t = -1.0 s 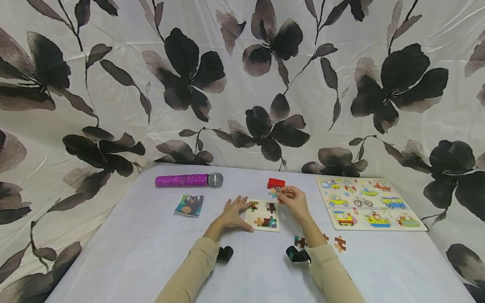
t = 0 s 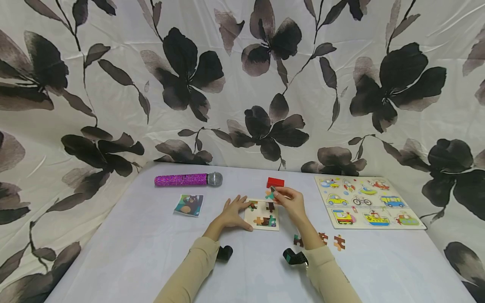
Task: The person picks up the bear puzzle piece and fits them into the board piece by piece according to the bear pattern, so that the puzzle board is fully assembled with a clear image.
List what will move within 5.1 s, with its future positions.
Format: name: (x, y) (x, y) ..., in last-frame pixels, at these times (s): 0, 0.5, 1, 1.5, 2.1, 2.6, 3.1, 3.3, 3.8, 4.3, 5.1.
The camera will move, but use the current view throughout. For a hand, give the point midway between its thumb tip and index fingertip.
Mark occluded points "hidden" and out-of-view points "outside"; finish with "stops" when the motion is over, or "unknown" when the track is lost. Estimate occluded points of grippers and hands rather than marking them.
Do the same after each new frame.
teal and tan corner puzzle piece: (271, 194) (273, 190) (273, 186) (273, 185) (274, 184) (270, 189) (266, 194) (265, 195) (252, 218) stops
right hand: (268, 191) (269, 189) (268, 189) (269, 187) (269, 186) (264, 188) (261, 192) (260, 194) (248, 217) (244, 217) (246, 225)

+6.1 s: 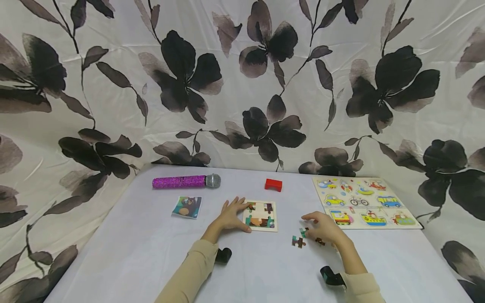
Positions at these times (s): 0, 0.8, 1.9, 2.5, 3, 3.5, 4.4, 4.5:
teal and brown edge puzzle piece: (305, 232) (306, 209) (294, 185) (288, 186) (281, 188) (277, 189) (270, 191) (268, 193)
right hand: (295, 225) (298, 209) (289, 184) (282, 184) (276, 185) (271, 187) (263, 191) (262, 191)

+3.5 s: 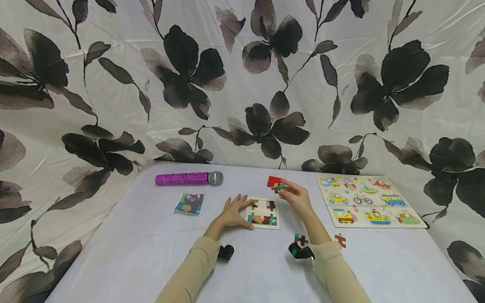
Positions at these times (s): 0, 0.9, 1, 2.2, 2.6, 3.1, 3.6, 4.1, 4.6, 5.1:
teal and brown edge puzzle piece: (280, 187) (272, 189) (271, 191) (260, 199) (254, 204) (252, 208) stops
right hand: (273, 184) (265, 189) (265, 189) (256, 194) (248, 202) (244, 207) (244, 209) stops

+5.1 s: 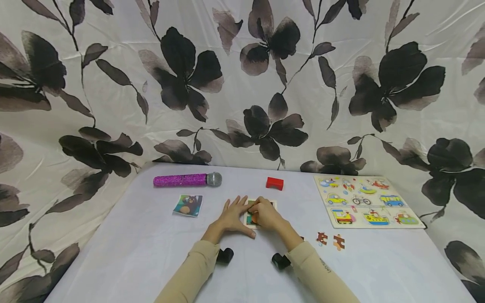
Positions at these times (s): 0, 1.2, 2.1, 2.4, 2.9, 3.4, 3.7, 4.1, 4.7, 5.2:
left hand: (247, 216) (242, 206) (246, 211) (246, 212) (247, 212) (247, 213) (247, 212) (246, 212) (245, 224) (245, 227)
right hand: (244, 213) (244, 211) (247, 209) (252, 204) (249, 203) (248, 202) (249, 204) (248, 213) (245, 209) (246, 208)

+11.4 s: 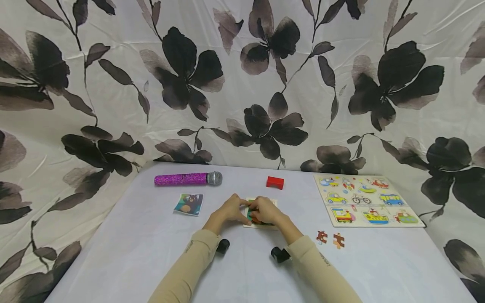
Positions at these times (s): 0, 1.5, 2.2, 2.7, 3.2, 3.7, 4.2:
reddish-brown bear puzzle piece: (322, 237) (322, 237) (322, 237) (321, 236) (322, 235) (320, 232) (305, 192)
right hand: (243, 211) (250, 217) (304, 219) (311, 233) (309, 235) (310, 227) (296, 188)

